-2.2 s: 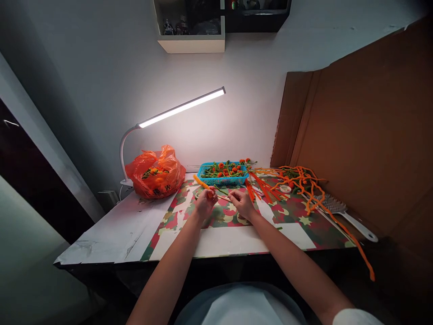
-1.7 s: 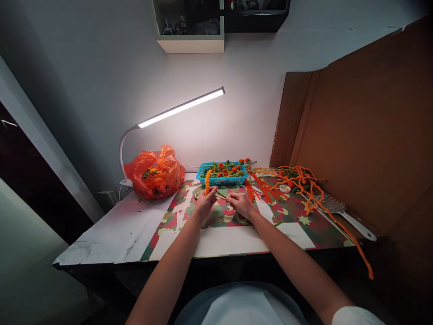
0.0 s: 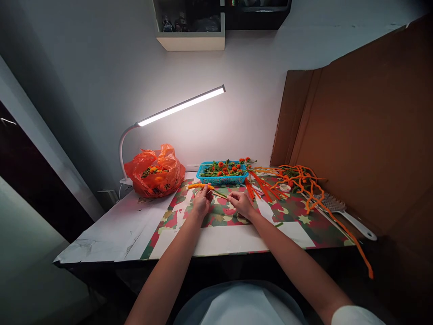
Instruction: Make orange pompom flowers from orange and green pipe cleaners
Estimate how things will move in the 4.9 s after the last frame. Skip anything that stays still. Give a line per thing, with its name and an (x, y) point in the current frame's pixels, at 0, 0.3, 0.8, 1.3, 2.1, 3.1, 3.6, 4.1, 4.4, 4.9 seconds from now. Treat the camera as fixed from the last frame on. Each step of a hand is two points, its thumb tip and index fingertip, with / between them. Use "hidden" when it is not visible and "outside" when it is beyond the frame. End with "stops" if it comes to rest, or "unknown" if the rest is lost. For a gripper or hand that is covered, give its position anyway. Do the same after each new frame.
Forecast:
left hand: (209, 183)/(209, 186) (211, 184)/(209, 186) (214, 185)/(213, 189) (219, 188)/(219, 191) (213, 184)/(216, 188) (211, 184)/(215, 186) (215, 185)/(219, 187) (207, 182)/(211, 186) stops

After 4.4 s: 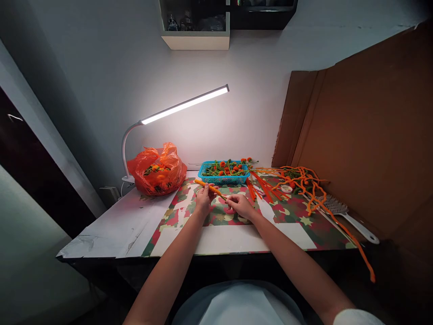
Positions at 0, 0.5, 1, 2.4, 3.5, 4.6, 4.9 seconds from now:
left hand: (207, 181)/(212, 185) (209, 181)/(213, 186) (217, 184)/(217, 187) (218, 186)/(220, 189) (222, 188)/(220, 191) (225, 189)/(222, 191) (199, 181)/(204, 183)

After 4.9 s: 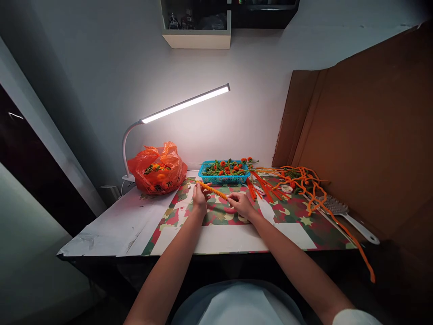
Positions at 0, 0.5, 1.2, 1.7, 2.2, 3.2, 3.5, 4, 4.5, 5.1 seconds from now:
orange pipe cleaner wound on a green stem: (214, 191) (213, 197) (203, 197) (219, 196) (226, 198) (223, 187) (223, 188) (223, 189) (224, 194) (226, 198)
left hand: (200, 181)/(205, 183) (198, 180)/(201, 181) (183, 188)/(188, 189) (205, 180)/(206, 185) (230, 199)/(231, 199) (230, 197)/(223, 191) (226, 195)/(220, 185) (223, 195)/(221, 185) (228, 197)/(225, 190) (225, 194)/(224, 195)
right hand: (227, 200)/(227, 203) (226, 205)/(225, 208) (221, 205)/(222, 213) (231, 188)/(231, 192) (230, 194)/(226, 193) (229, 193)/(230, 193) (228, 196)/(230, 195) (229, 197)/(230, 197) (229, 198)/(228, 197) (232, 195)/(233, 195)

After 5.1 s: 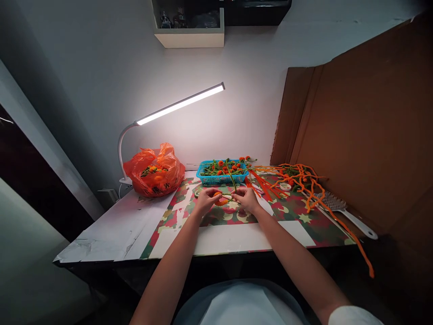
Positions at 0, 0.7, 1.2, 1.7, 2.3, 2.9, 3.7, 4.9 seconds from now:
left hand: (224, 194)/(222, 195) (221, 192)/(221, 187) (220, 187)/(218, 186) (220, 187)/(220, 186) (224, 191)/(224, 190) (228, 194)/(229, 194) (222, 189)/(221, 186) (222, 193)/(222, 189)
right hand: (230, 194)/(231, 195) (239, 182)/(236, 180) (233, 188)/(232, 191) (234, 189)/(232, 192) stops

